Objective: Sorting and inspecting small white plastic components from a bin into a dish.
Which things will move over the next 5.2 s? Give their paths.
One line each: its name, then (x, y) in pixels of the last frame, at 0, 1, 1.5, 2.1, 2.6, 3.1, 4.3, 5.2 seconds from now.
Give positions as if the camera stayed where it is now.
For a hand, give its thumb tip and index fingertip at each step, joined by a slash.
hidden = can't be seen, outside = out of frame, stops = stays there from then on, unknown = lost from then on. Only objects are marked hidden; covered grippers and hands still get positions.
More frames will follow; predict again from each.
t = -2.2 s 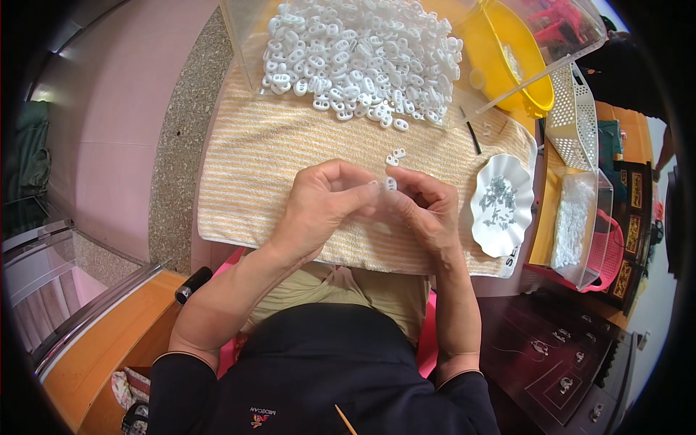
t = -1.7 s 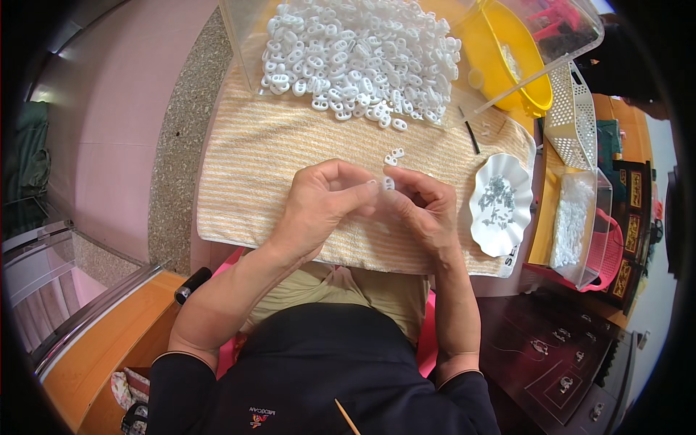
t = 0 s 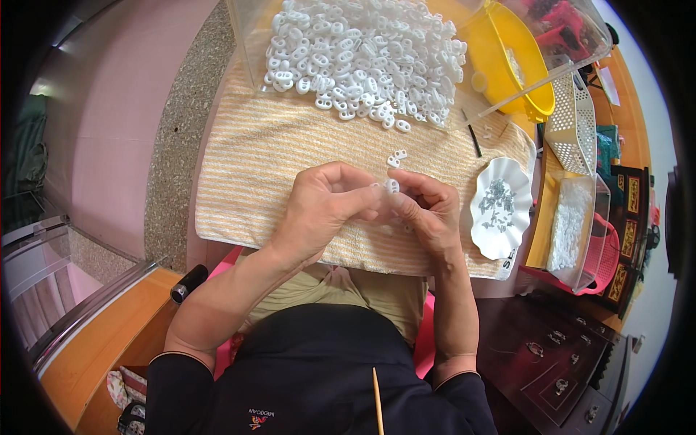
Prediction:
white two-hole plastic cord lock: hidden (389, 189) (389, 188) (389, 189) (388, 192) (388, 194) (393, 202) (391, 214)
left hand: (377, 190)/(375, 185) (376, 191)/(375, 186) (375, 189)/(377, 184) (377, 187)/(377, 183) (376, 191)/(377, 186) (378, 194)/(378, 188) (379, 201)/(379, 195) (380, 210)/(375, 205)

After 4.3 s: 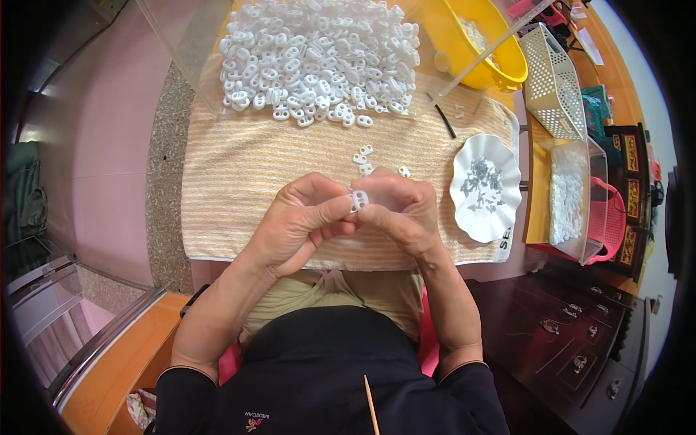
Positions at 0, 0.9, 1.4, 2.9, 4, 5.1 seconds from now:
white two-hole plastic cord lock: (360, 200) (357, 212) (357, 209) (345, 212) hidden hidden
left hand: (344, 201)/(344, 195) (345, 210)/(341, 206) (347, 207)/(342, 205) (333, 209)/(325, 208) (338, 184)/(341, 174) (331, 173)/(335, 167)
right hand: (360, 211)/(354, 186) (353, 227)/(350, 201) (350, 225)/(348, 202) (349, 224)/(346, 199) (524, 70)/(522, 69) (371, 157)/(372, 153)

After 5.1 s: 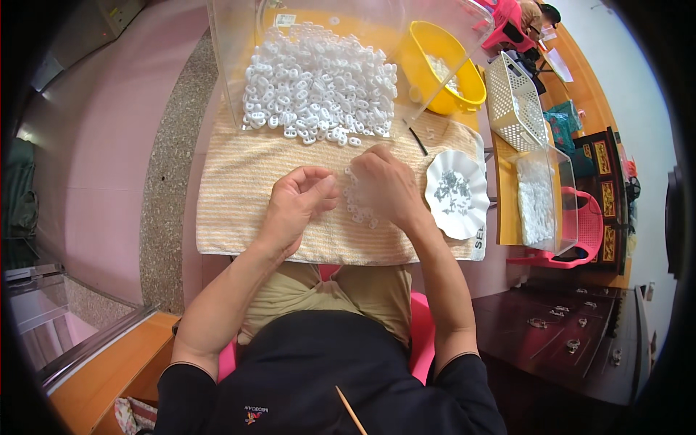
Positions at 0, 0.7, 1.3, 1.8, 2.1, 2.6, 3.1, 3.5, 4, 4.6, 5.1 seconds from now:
wooden toothpick: (351, 411) (351, 411) (351, 411) (351, 411) (351, 411) (351, 411) outside hidden hidden hidden hidden
right hand: (360, 170)/(361, 167) (342, 189)/(345, 187) (348, 186)/(352, 180) (376, 173)/(377, 165) (381, 192)/(378, 187) (381, 196)/(379, 192) (410, 408)/(399, 394) (434, 189)/(435, 178) (451, 136)/(452, 135) (356, 148)/(358, 140) (348, 142)/(352, 139)

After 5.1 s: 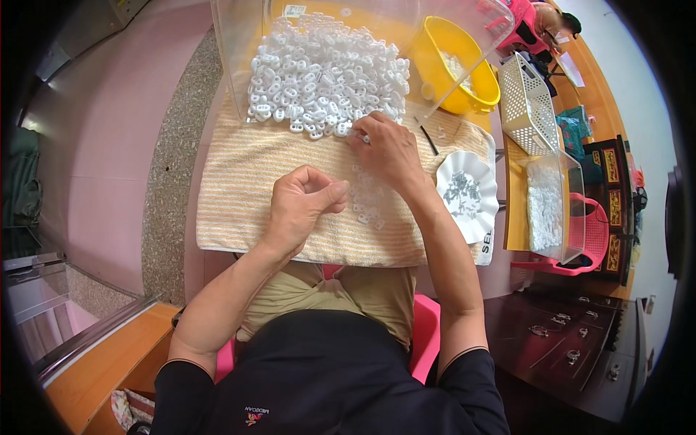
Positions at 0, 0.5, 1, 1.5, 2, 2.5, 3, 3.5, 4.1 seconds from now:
left hand: (342, 185)/(335, 187) (337, 180)/(338, 171) (336, 181)/(337, 171) (336, 180)/(337, 170) (341, 185)/(342, 177) (342, 189)/(342, 182) (344, 191)/(342, 184) (345, 193)/(343, 185) (348, 196)/(347, 188)
right hand: (356, 138)/(360, 135) (368, 142)/(369, 136) outside/(406, 425) (377, 330)/(391, 319) (463, 207)/(463, 200) (460, 197)/(457, 196) (456, 198)/(458, 196) (460, 203)/(458, 193) (461, 202)/(461, 197)

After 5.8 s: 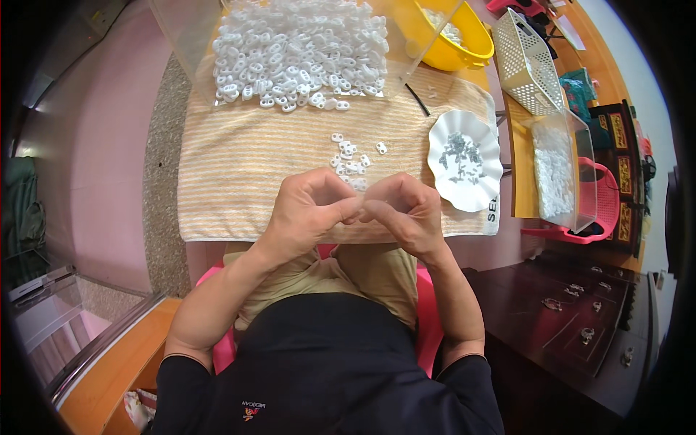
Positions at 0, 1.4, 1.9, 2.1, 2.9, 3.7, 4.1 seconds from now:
right hand: (370, 207)/(372, 202) (368, 210)/(366, 200) (374, 207)/(376, 199) (375, 212)/(377, 208) (368, 203)/(364, 195) (368, 204)/(373, 195) (421, 173)/(428, 171)

